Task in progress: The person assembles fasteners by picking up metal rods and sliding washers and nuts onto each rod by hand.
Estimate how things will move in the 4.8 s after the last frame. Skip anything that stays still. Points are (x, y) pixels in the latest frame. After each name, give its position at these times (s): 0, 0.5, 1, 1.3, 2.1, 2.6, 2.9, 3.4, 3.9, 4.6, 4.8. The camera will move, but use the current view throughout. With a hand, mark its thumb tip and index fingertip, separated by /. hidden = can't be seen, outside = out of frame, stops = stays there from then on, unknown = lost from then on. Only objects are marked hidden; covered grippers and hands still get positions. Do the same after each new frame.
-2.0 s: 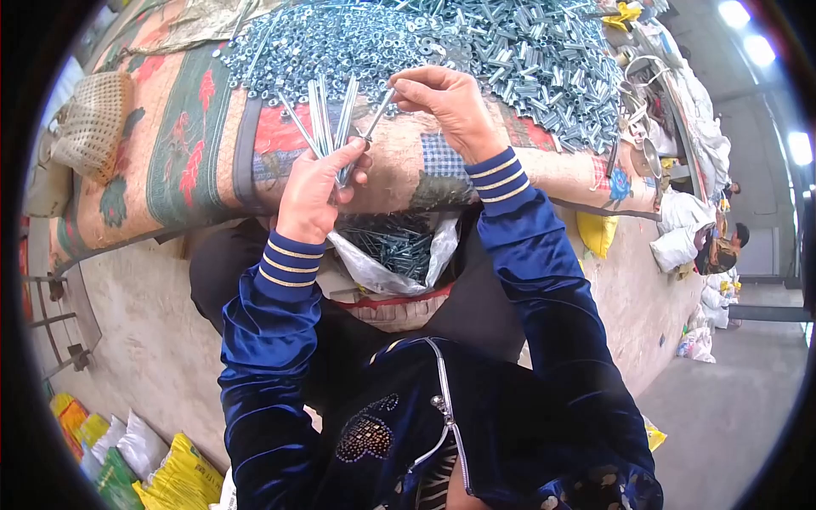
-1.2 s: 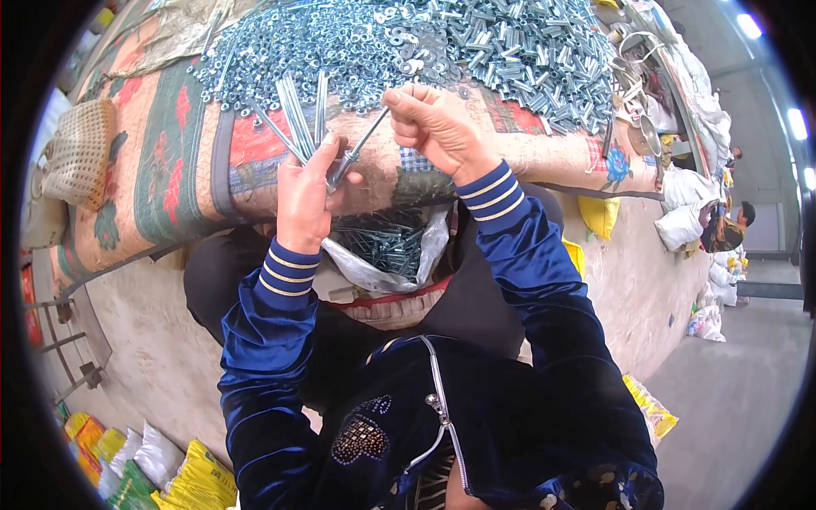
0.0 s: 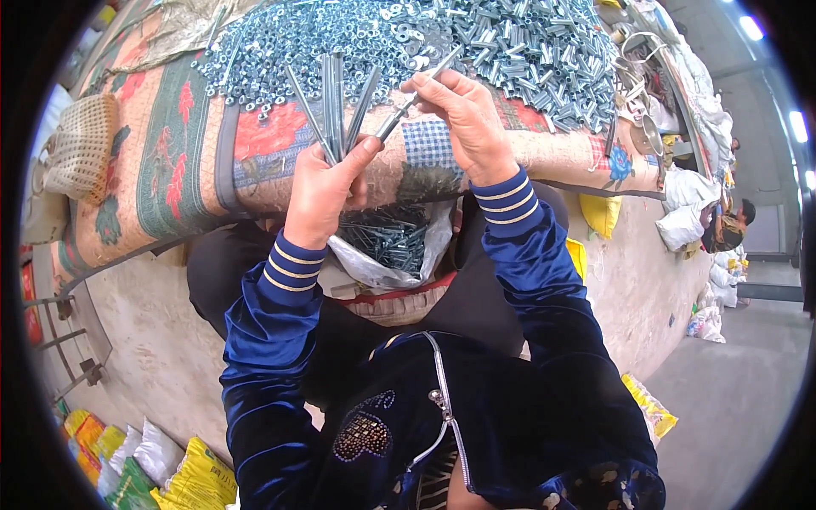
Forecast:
bunch of metal rods: (334, 115) (335, 117) (345, 116) (338, 115) (334, 113) (321, 115) (315, 119) (348, 123) (334, 116) (302, 120) (303, 118)
threaded metal rod: hidden hidden hidden hidden hidden hidden (353, 124) (399, 142) (380, 148) (342, 127) (342, 127)
left hand: (371, 143)/(375, 147) (369, 147)/(366, 145) (375, 151)/(372, 150) (369, 147)/(366, 147) (364, 145)/(358, 149) (353, 141)/(359, 139) (343, 136)/(350, 139) (385, 153)/(385, 158) (371, 135)/(372, 141) (336, 132)/(344, 139) (336, 131)/(344, 138)
right hand: (415, 88)/(405, 87) (417, 79)/(408, 88) (417, 87)/(416, 104) (411, 89)/(404, 93) (381, 121)/(379, 113) (502, 63)/(514, 60) (483, 69)/(493, 62) (452, 86)/(442, 83) (404, 120)/(403, 122) (444, 92)/(449, 88) (415, 86)/(416, 74)

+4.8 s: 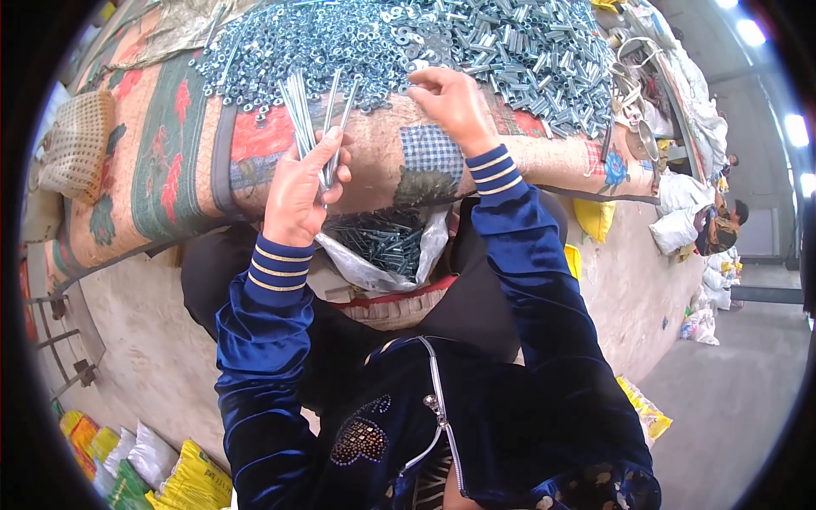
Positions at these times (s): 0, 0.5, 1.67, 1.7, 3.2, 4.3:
bunch of metal rods: (302, 120) (293, 119) (293, 120) (291, 120) (339, 122) (325, 120)
threaded metal rod: (342, 130) (333, 129) (340, 126) (338, 126) (407, 111) (401, 107)
left hand: (335, 133)/(343, 141) (327, 131)/(335, 138) (334, 131)/(337, 135) (333, 132)/(337, 136) (369, 148)/(373, 157) (360, 142)/(353, 148)
right hand: (414, 89)/(415, 78) (389, 106)/(397, 104) (384, 99)/(381, 91) (384, 98)/(382, 92) (411, 87)/(401, 91) (401, 96)/(400, 98)

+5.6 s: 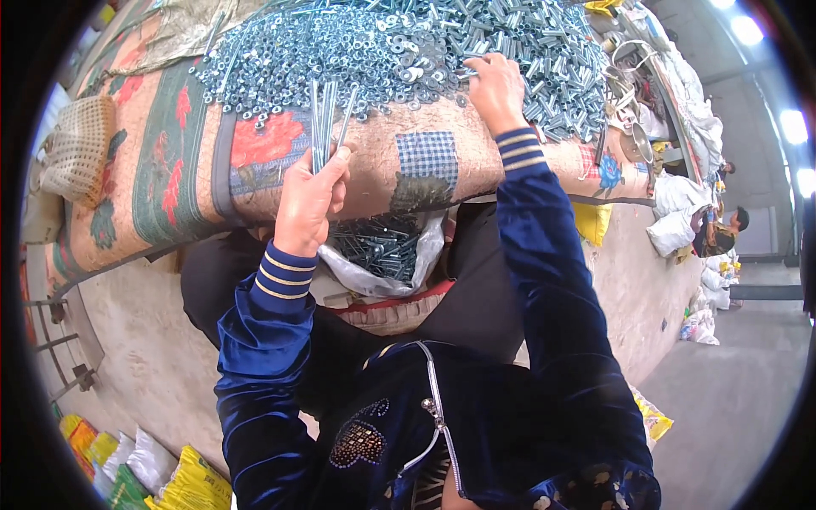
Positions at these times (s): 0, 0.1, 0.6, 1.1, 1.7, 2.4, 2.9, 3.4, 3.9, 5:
bunch of metal rods: (323, 127) (323, 128) (354, 139) (318, 125) (300, 126) (299, 126) (299, 126) (320, 127) (350, 129) (336, 127)
threaded metal rod: hidden hidden (393, 153) (355, 139) (334, 136) (356, 143) (337, 136) (359, 148) (402, 113) (398, 113)
left hand: (342, 150)/(350, 151) (343, 149)/(352, 149) (378, 168)/(385, 169) (348, 147)/(356, 152) (329, 141)/(336, 148) unknown
right hand: (472, 78)/(471, 64) (472, 74)/(470, 62) (422, 120)/(411, 113) (443, 92)/(444, 89) (386, 110)/(393, 107) (386, 105)/(379, 94) (381, 101)/(385, 99) (359, 150)/(357, 138) (406, 91)/(400, 93) (383, 85)/(384, 104)

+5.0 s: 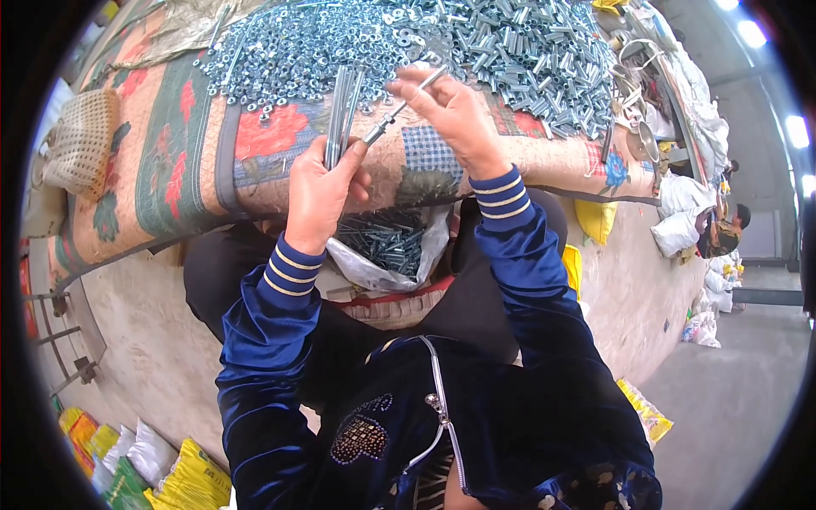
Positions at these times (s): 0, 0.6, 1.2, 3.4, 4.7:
bunch of metal rods: (340, 120) (346, 118) (327, 115) (297, 125) (296, 125)
threaded metal rod: hidden hidden (403, 102) (333, 121) (333, 122)
left hand: (361, 144)/(361, 148) (364, 145)/(363, 151) (348, 136)/(367, 142) (323, 134)/(334, 140) (329, 139)/(333, 139)
right hand: (388, 78)/(389, 97) (386, 119)/(380, 124) (442, 67)/(429, 72) (419, 99)/(424, 94) (413, 102)/(415, 97)

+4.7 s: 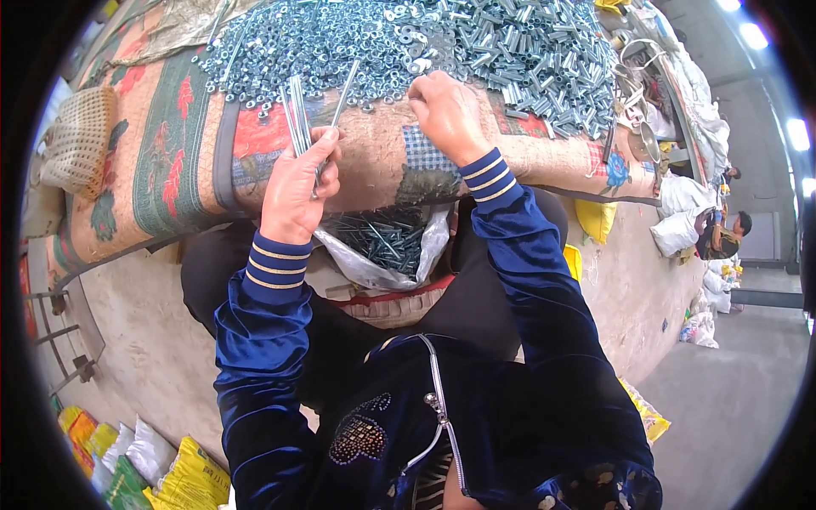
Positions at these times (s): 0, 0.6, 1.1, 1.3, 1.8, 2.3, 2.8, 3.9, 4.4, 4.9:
bunch of metal rods: (298, 121) (331, 128) (307, 118) (317, 122) (332, 120) (331, 120) hidden (339, 116) (371, 134) (343, 119)
threaded metal rod: (337, 119) (369, 132) (352, 116) (366, 122) (387, 117) (401, 109) (401, 109) hidden hidden hidden
threaded metal rod: hidden hidden hidden hidden hidden hidden hidden hidden (410, 140) (372, 134)
left hand: (333, 135)/(337, 136) (360, 147)/(360, 150) (338, 138)/(337, 138) (347, 144)/(347, 143) (350, 136)/(361, 141) (364, 142)/(360, 143) unknown
right hand: (418, 99)/(419, 94) (404, 87)/(398, 71) (385, 85)/(384, 76) (405, 76)/(399, 71) (384, 114)/(381, 113) (399, 90)/(397, 97) (401, 92)/(400, 101) (519, 113)/(520, 108) (460, 100)/(452, 90) (410, 127)/(405, 118)

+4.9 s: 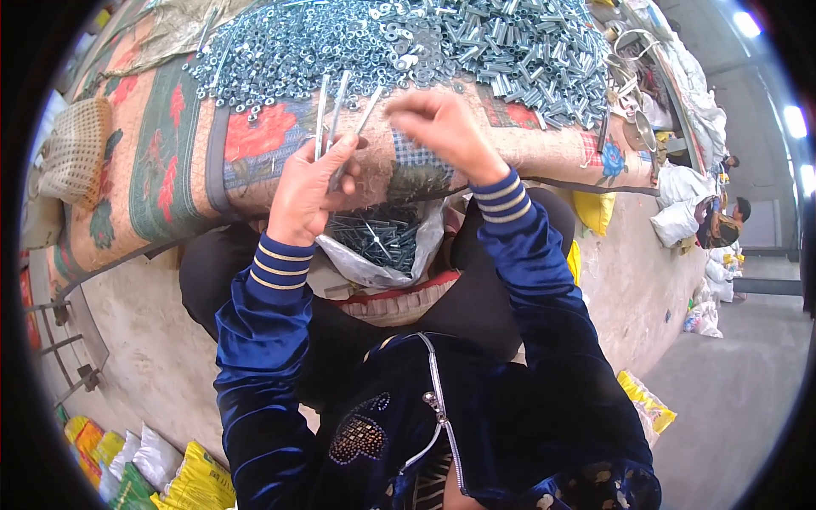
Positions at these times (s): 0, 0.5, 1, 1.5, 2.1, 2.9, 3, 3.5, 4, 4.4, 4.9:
bunch of metal rods: (328, 120) (305, 119) (324, 123) (324, 123) (321, 121) (286, 115) (286, 118) (316, 118) (309, 114) (344, 125) (327, 118)
threaded metal rod: (357, 133) (334, 126) (357, 136) (356, 138) (351, 134) (320, 118) (322, 119) (352, 130) (350, 136) (404, 105) (391, 105)
left hand: (349, 138)/(355, 146) (327, 133)/(337, 139) (346, 142)/(352, 149) (347, 141)/(355, 151) (342, 137)/(351, 146) (314, 126)/(319, 129) (314, 131)/(318, 134) (343, 137)/(345, 140) (328, 128)/(340, 133) (361, 149)/(365, 154) (354, 142)/(354, 146)
right hand: (394, 124)/(390, 116) (425, 93)/(429, 89) (395, 94)/(395, 88) (386, 101)/(386, 87) (379, 79)/(379, 80) (349, 106)/(350, 94) (363, 100)/(365, 93) (389, 80)/(382, 75) (343, 127)/(343, 130) (408, 69)/(394, 86) (396, 93)/(404, 111)

